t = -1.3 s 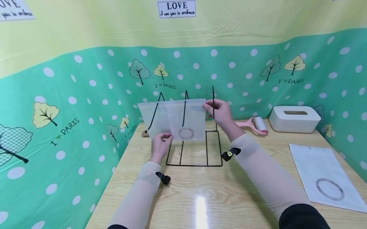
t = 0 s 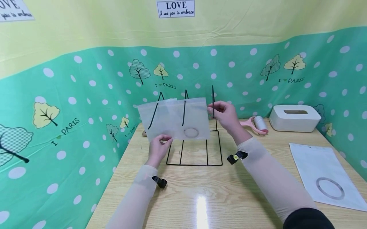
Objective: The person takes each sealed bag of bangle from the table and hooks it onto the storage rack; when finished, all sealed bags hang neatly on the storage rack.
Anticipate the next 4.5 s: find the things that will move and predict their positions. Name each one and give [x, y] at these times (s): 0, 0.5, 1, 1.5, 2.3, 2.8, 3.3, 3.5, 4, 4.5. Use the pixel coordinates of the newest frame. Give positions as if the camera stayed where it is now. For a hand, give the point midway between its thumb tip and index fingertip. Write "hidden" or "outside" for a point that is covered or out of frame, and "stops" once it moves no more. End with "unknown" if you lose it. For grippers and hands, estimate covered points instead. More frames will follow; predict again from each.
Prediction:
left hand: [169, 139] [166, 146] [164, 153] [166, 159] stops
right hand: [207, 107] [222, 113] [248, 114] [276, 106] [309, 103] [312, 109] [312, 123] [311, 128] [312, 135] unknown

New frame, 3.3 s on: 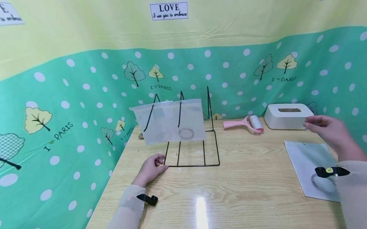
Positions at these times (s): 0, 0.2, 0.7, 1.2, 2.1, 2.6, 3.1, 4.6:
translucent sealed bag with bangle: [313, 167] [313, 167] [313, 167] [313, 167] [313, 174] [313, 176] [307, 174] [277, 142]
right hand: [306, 121] [305, 126] [305, 132] unknown

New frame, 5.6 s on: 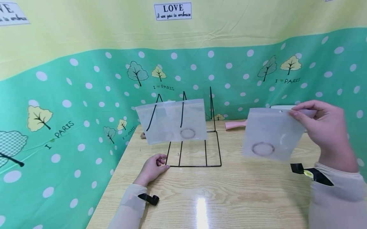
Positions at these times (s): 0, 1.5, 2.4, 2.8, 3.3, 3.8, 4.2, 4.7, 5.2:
translucent sealed bag with bangle: [274, 134] [253, 139] [235, 146] [227, 150] [218, 153] [216, 152] [213, 146] [211, 140] [211, 134]
left hand: [166, 162] [166, 162] [184, 164] [194, 169] [197, 174] [194, 170] [192, 164] [191, 157] [191, 152]
right hand: [293, 111] [272, 115] [250, 124] [240, 129] [229, 134] [227, 134] [223, 126] [220, 118] [219, 114]

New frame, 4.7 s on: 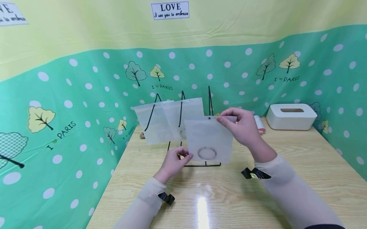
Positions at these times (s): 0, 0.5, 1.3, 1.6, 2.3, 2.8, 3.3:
translucent sealed bag with bangle: [209, 139] [209, 134] [209, 125] [209, 122] [209, 120] stops
left hand: [190, 157] [189, 152] [190, 140] [190, 137] [191, 135] stops
right hand: [218, 118] [217, 114] [216, 103] [215, 100] [216, 98] [218, 100] [221, 101]

